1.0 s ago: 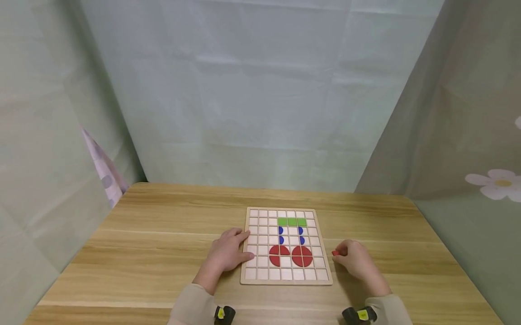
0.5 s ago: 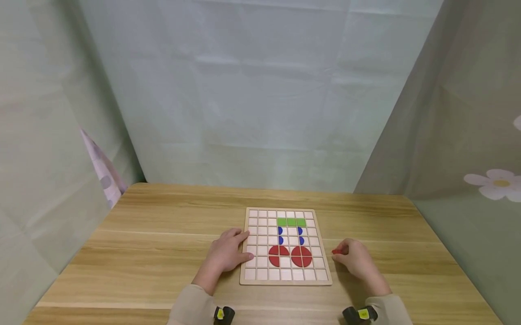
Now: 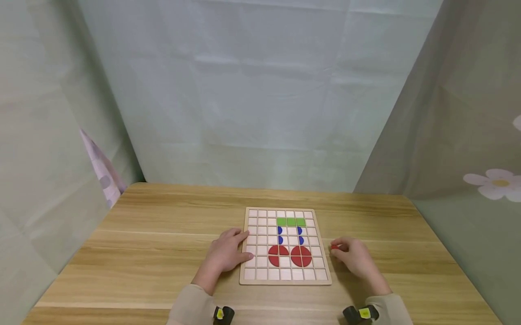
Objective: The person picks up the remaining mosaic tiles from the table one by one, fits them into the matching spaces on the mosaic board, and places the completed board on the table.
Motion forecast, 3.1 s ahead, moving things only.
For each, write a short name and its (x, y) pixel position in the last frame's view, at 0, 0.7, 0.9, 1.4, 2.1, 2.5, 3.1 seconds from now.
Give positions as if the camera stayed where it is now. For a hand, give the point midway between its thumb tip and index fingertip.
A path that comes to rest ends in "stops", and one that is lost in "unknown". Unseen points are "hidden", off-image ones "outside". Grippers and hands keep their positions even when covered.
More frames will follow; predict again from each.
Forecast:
red quarter-circle tile: (335, 246) (337, 242) (336, 240) (334, 239) (327, 241) (322, 242) hidden
right hand: (323, 249) (325, 245) (324, 243) (321, 242) (313, 244) (308, 245) unknown

